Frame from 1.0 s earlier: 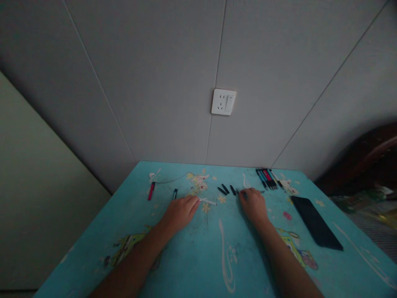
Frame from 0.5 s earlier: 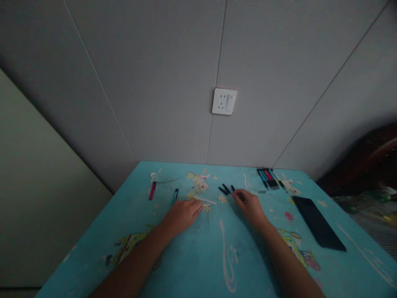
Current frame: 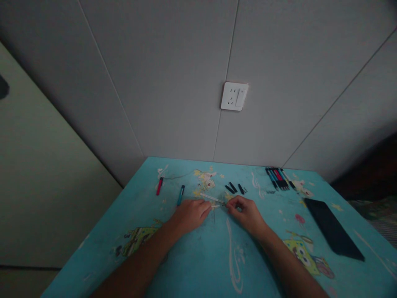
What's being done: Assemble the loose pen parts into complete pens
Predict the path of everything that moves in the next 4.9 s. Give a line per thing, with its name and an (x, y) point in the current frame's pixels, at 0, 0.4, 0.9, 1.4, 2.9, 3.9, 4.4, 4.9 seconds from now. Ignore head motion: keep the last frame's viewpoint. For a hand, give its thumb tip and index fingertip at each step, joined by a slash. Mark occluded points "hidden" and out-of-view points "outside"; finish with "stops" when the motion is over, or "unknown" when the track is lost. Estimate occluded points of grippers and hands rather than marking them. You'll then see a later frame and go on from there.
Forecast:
black pen grip: (230, 190) (230, 190) (230, 190) (230, 190) (225, 198) (219, 205) (218, 207) (215, 208)
left hand: (210, 210)/(207, 212) (210, 209)/(208, 211) (210, 208)/(207, 211) (211, 209)/(208, 211) (208, 205)/(208, 206) (209, 208)/(211, 209) (210, 210)/(214, 208) (211, 211)/(212, 211)
right hand: (229, 206)/(228, 208) (229, 205)/(228, 207) (228, 204)/(228, 205) (226, 206)/(225, 207) (233, 203)/(225, 197) (228, 208)/(219, 202) (221, 212)/(215, 206) (221, 212)/(217, 209)

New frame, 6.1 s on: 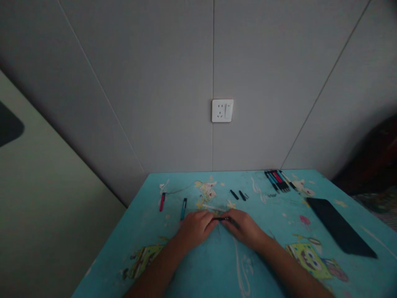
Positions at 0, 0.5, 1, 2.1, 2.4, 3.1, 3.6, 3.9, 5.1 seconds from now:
pink pen barrel: hidden hidden (216, 205) (203, 219) (203, 219) (203, 220) (203, 221) (203, 223) (204, 225)
black pen grip: (220, 219) (221, 218) (225, 209) (207, 235) (206, 234) (206, 237) (204, 239) (203, 240) (206, 243)
left hand: (216, 223)/(212, 224) (216, 222)/(215, 223) (205, 204)/(203, 197) (201, 200)/(199, 197) (200, 200)/(199, 197) (202, 200)/(201, 198) (203, 202)/(202, 199) (203, 202)/(203, 201) (205, 205)/(204, 203)
right hand: (225, 223)/(222, 221) (225, 222)/(224, 223) (230, 213)/(232, 221) (225, 224)/(230, 232) stops

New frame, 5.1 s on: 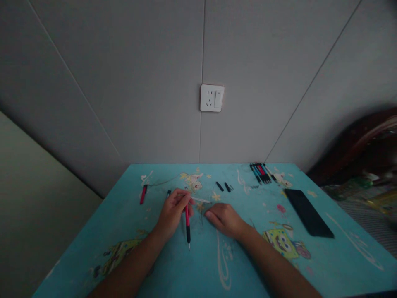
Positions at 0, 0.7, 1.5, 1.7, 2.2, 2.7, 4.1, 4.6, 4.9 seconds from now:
pink pen barrel: (187, 217) (188, 216) (192, 210) (198, 210) (271, 169) (268, 171) stops
black pen grip: (189, 234) (188, 232) (195, 222) (205, 217) hidden hidden hidden hidden hidden
left hand: (189, 196)/(188, 195) (188, 196)/(188, 193) (185, 197)/(184, 194) (185, 199)/(184, 196) (194, 209)/(197, 205) (197, 214)/(202, 213) (197, 210)/(201, 208) (172, 193)/(171, 191) (172, 195)/(170, 194)
right hand: (208, 215)/(212, 222) (208, 215)/(212, 221) (200, 230)/(200, 226) (202, 224)/(203, 223) (265, 177)/(265, 179) (270, 175)/(273, 179) (218, 201)/(214, 200) (213, 206)/(209, 206) (211, 206)/(211, 207)

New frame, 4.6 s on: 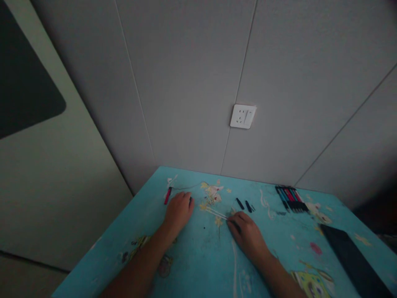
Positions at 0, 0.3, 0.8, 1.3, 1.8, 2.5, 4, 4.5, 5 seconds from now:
blue pen barrel: (190, 204) (191, 202) (200, 201) (216, 207) (213, 202) (211, 192) (219, 206) (216, 201) (201, 187)
white ink refill: (216, 214) (216, 214) (219, 220) (231, 214) (232, 209) (267, 201) (253, 202) (249, 204) (242, 204)
left hand: (193, 200)/(192, 198) (192, 202)/(190, 201) (203, 202)/(205, 194) (207, 202)/(208, 200) (203, 199)/(203, 195) (204, 201)/(204, 197) (212, 208)/(213, 209) (210, 206)/(211, 204) (196, 195)/(196, 198)
right hand: (232, 223)/(228, 222) (231, 223)/(229, 224) (234, 221)/(232, 224) (243, 217)/(237, 215) (245, 217)/(240, 214) (259, 213)/(256, 210) (244, 219)/(241, 220) (242, 221)/(240, 222) (243, 222)/(238, 216)

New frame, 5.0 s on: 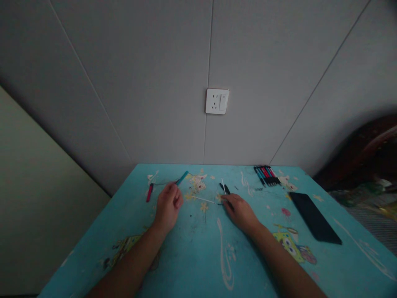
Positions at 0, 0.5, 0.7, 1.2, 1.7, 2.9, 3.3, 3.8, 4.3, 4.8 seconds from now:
blue pen barrel: (182, 178) (179, 180) (194, 188) (194, 190) (197, 191) (211, 201) (210, 203) (190, 186) (194, 191) (197, 193)
white ink refill: (223, 187) (219, 192) (218, 193) (215, 190) hidden hidden hidden (220, 193) (219, 195) (214, 196)
left hand: (178, 187)/(178, 190) (178, 187)/(177, 183) (190, 197)/(191, 191) (189, 196)/(191, 192) (191, 195)/(194, 190) (199, 204)/(203, 200) (204, 210)/(209, 205) (190, 194)/(196, 194) stops
right hand: (226, 203)/(222, 199) (227, 203)/(222, 201) (225, 204)/(222, 202) (221, 197)/(219, 195) (219, 197)/(218, 197) (223, 202)/(222, 197) (222, 204)/(219, 197) (229, 201)/(228, 201) (230, 203)/(230, 205) (230, 199)/(227, 201)

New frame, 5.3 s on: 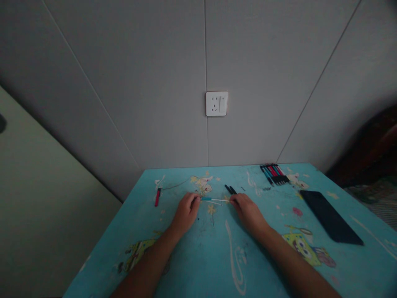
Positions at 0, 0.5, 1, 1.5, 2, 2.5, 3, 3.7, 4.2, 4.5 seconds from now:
blue pen barrel: (205, 199) (210, 212) hidden hidden hidden hidden hidden hidden hidden hidden
white ink refill: (220, 200) (219, 210) (215, 216) (212, 211) (217, 216) (216, 215) (217, 215) (217, 216) (219, 216) (221, 217)
left hand: (200, 199)/(203, 200) (210, 216)/(209, 215) (212, 218)/(214, 215) (208, 215)/(207, 218) (212, 219)/(211, 221) (212, 218)/(210, 220) (212, 219)/(210, 220) (212, 219)/(210, 222) (214, 220)/(220, 217) (215, 222)/(219, 218)
right hand: (234, 202)/(230, 202) (227, 211)/(224, 210) (223, 220)/(217, 216) (251, 222)/(248, 219) (228, 215)/(224, 215) (226, 215)/(223, 217) (227, 213)/(223, 214) (225, 217)/(220, 216) (234, 200)/(231, 196) (238, 194)/(237, 192)

